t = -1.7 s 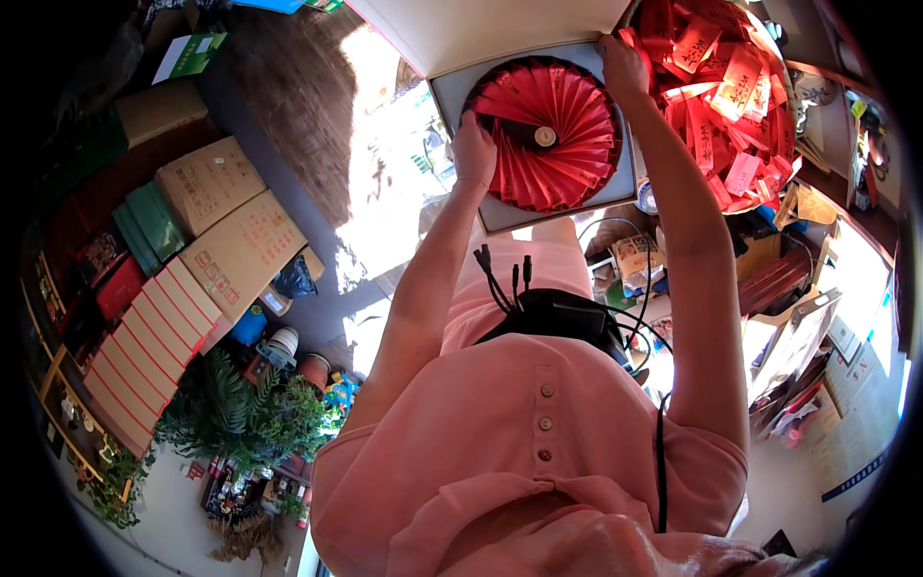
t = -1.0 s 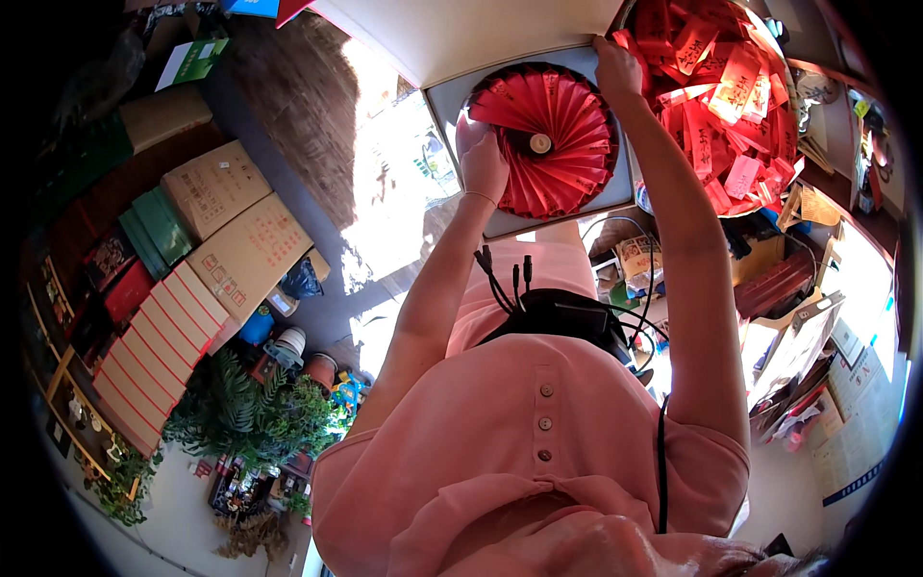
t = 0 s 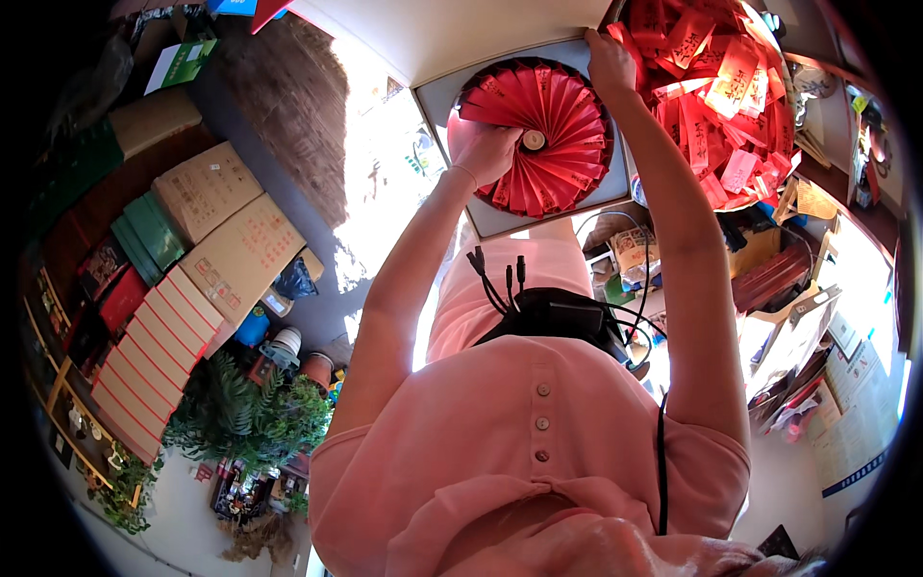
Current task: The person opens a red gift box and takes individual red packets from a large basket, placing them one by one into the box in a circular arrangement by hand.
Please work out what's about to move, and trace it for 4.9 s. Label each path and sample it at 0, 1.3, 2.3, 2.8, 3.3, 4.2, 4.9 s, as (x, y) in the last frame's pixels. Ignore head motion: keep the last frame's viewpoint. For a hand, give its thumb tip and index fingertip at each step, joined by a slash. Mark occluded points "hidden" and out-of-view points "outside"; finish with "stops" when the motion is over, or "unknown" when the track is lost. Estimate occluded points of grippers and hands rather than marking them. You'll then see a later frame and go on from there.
left hand: (513, 140)/(520, 130) (503, 201)/(496, 164) (470, 179)/(442, 164) (462, 179)/(448, 164) stops
right hand: (596, 53)/(591, 41) (539, 193)/(520, 159) (582, 202)/(585, 200) (573, 201)/(578, 199) (582, 197)/(585, 197) (602, 178)/(608, 160) (607, 143)/(611, 122)

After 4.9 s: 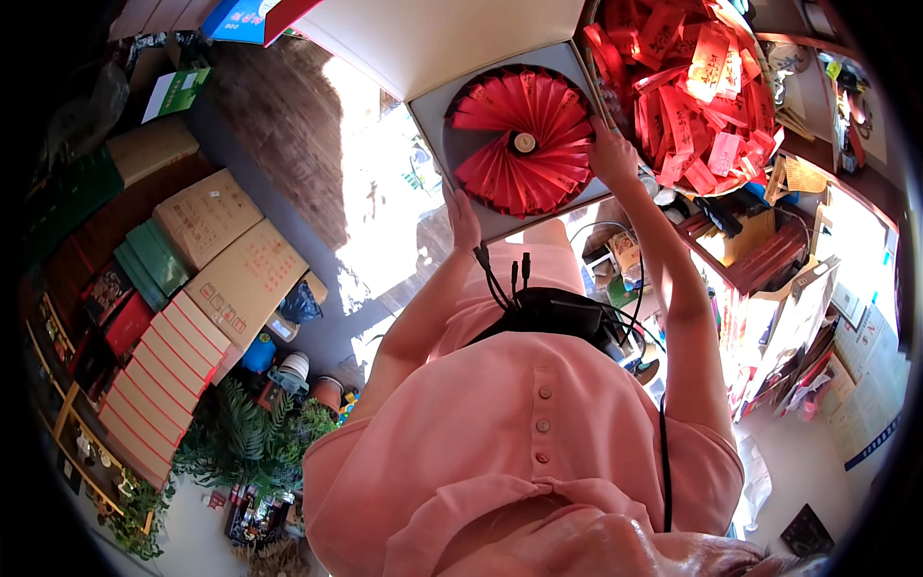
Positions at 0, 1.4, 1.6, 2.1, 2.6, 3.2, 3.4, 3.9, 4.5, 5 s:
red packet: hidden hidden hidden hidden hidden hidden hidden hidden (673, 115) (526, 105)
left hand: (455, 190)/(442, 181) (529, 118)/(524, 80) (530, 121)/(527, 84) (497, 169)/(471, 134) (508, 151)/(501, 132) (518, 155)/(519, 133) (530, 155)/(522, 134) stops
right hand: (593, 142)/(595, 121) (536, 125)/(541, 86) (543, 127)/(550, 89) (542, 165)/(554, 120) (534, 172)/(543, 131) (544, 169)/(543, 127) (549, 165)/(544, 126) (610, 162)/(611, 140) (662, 132)/(688, 111) (528, 119)/(540, 55)

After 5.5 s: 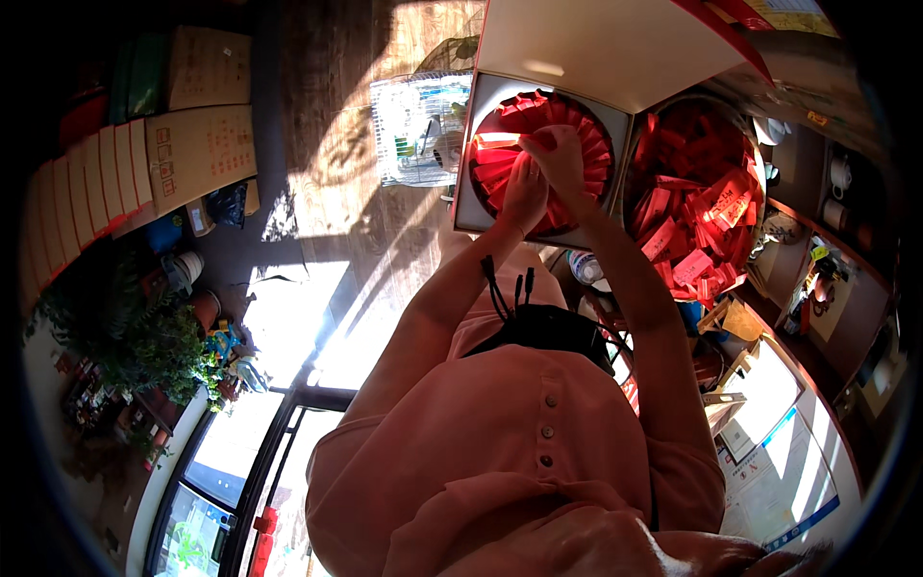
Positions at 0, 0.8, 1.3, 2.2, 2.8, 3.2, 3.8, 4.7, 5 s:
red packet: (503, 140) (509, 144) (523, 152) (518, 153) hidden hidden hidden hidden hidden
left hand: (546, 186)/(545, 157) (539, 183)/(544, 156) (518, 156)/(524, 137) (521, 153)/(522, 152) (499, 188)/(507, 152) (481, 147)/(461, 118) (453, 147)/(466, 139) (478, 187)/(460, 131) (480, 200)/(462, 141)
right hand: (523, 144)/(539, 132) (552, 155)/(547, 146) (552, 162)/(548, 154) (552, 156)/(554, 150) (530, 189)/(533, 156) (517, 160)/(512, 133) (475, 191)/(470, 159) (515, 239)/(510, 242) (495, 227)/(487, 228)

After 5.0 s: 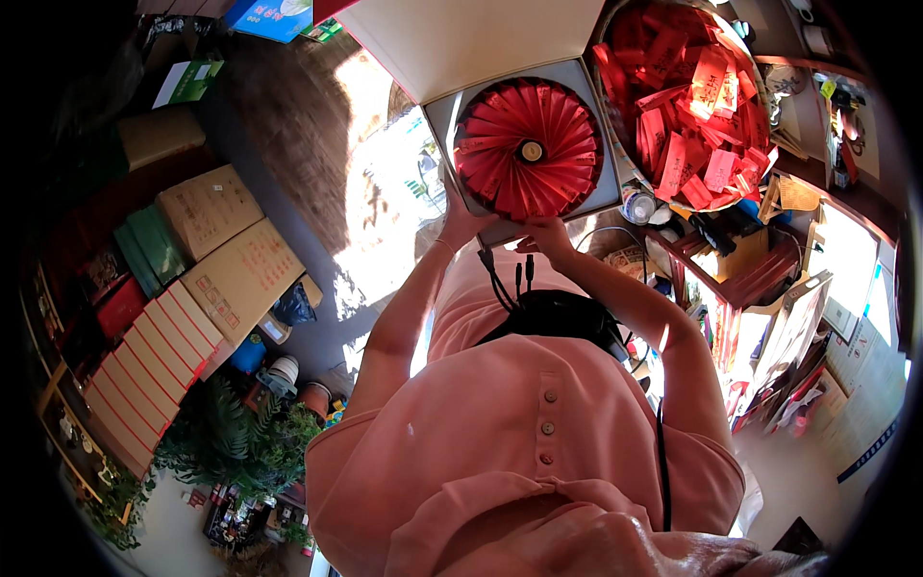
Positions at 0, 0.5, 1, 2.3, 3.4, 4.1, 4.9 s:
left hand: (495, 209)/(450, 167) (488, 206)/(450, 172) (508, 217)/(448, 172) (498, 210)/(451, 178) (493, 194)/(439, 155) (499, 171)/(481, 134) (486, 128)/(479, 95)
right hand: (521, 225)/(515, 229) (507, 225)/(501, 226) (558, 227)/(555, 218) (581, 205)/(598, 183) (596, 158)/(598, 125) (534, 143)/(535, 103) (551, 141)/(553, 107)

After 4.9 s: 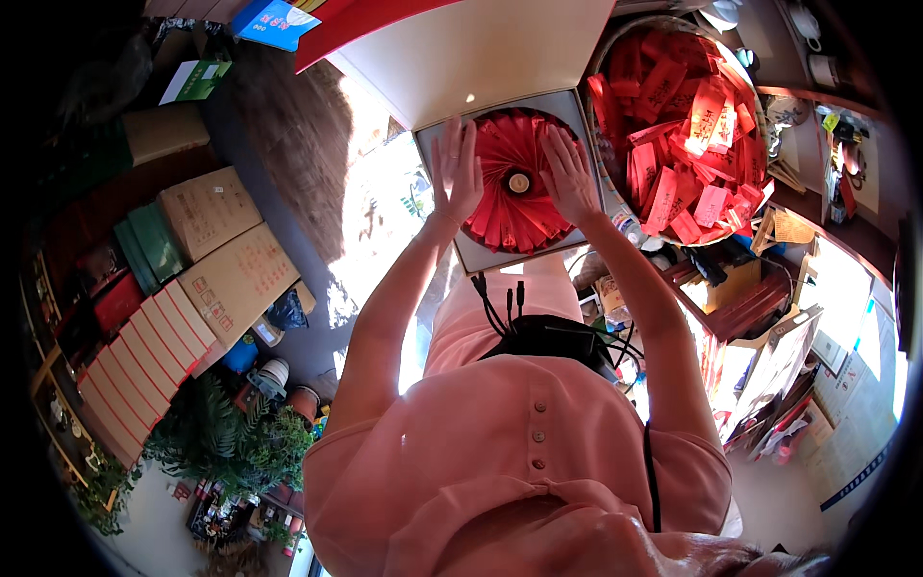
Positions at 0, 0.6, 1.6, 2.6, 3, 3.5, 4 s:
left hand: (477, 157)/(472, 123) (513, 202)/(513, 169) (447, 156)/(420, 128) (511, 193)/(512, 157) (507, 192)/(516, 160) (478, 208)/(484, 175) (447, 193)/(415, 172)
right hand: (542, 172)/(546, 138) (520, 202)/(529, 167) (552, 167)/(569, 134) (543, 234)/(547, 199) (532, 212)/(533, 177) (547, 237)/(564, 198) (576, 239)/(590, 204)

